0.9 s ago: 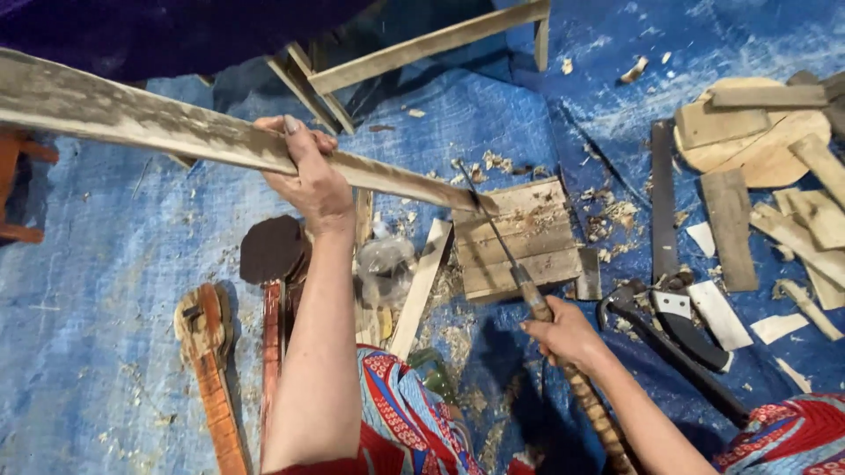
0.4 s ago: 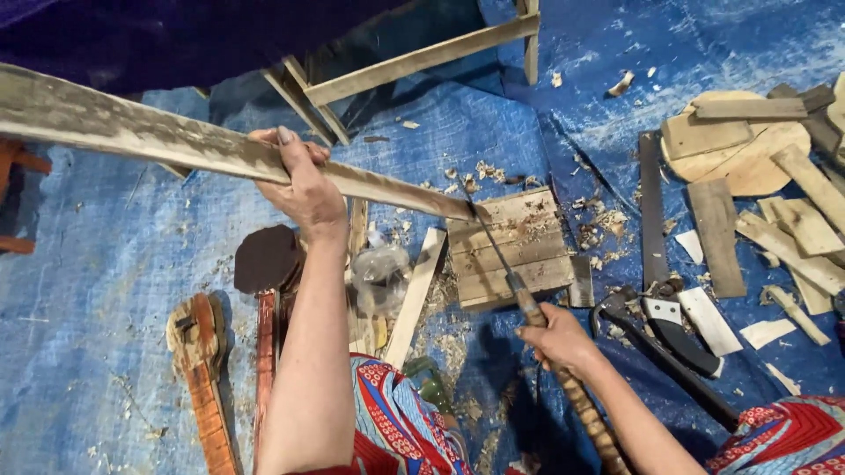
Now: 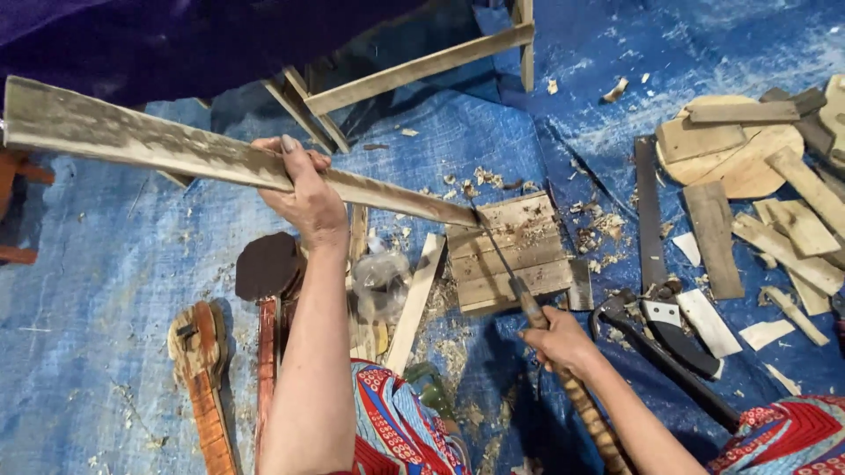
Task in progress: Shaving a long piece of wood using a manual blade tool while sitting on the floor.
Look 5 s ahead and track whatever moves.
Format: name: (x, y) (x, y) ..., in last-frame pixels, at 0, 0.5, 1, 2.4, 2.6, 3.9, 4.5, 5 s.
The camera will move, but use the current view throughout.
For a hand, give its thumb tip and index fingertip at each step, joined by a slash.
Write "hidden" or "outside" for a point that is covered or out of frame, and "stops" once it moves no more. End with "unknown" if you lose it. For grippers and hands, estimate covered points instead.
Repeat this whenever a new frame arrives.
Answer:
long wooden plank: (251, 166) (258, 166) (242, 180) (249, 200) (265, 206) (256, 203) (176, 252) (108, 290)
long-handled machete: (541, 327) (538, 326) (545, 319) (507, 347) (542, 337) (637, 272) (619, 257) (552, 378)
left hand: (281, 137)/(280, 138) (283, 137)/(279, 140) (251, 151)/(261, 154) (183, 178)/(195, 138) (187, 183)/(202, 148) (136, 193)/(138, 161) (32, 252)/(50, 210) outside/(28, 251)
right hand: (525, 334)/(530, 331) (525, 332)/(529, 326) (532, 329)/(533, 329) (491, 367)/(496, 352) (518, 347)/(523, 339) (585, 214)/(587, 213) (609, 243)/(612, 242) (513, 208)/(514, 189)

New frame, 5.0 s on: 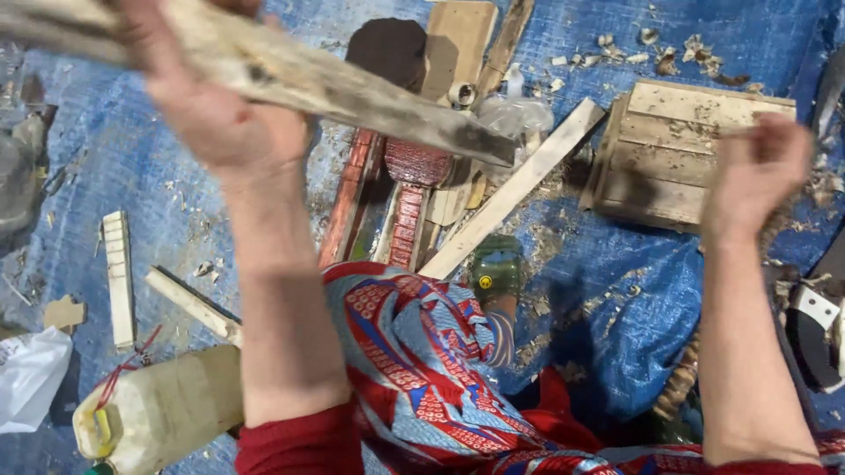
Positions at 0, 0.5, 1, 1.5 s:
long wooden plank: (271, 69) (669, 157) (669, 192) (682, 180)
right hand: (744, 140)/(771, 115) (584, 152)/(612, 122) (695, 149)/(698, 148) (609, 194)/(634, 169)

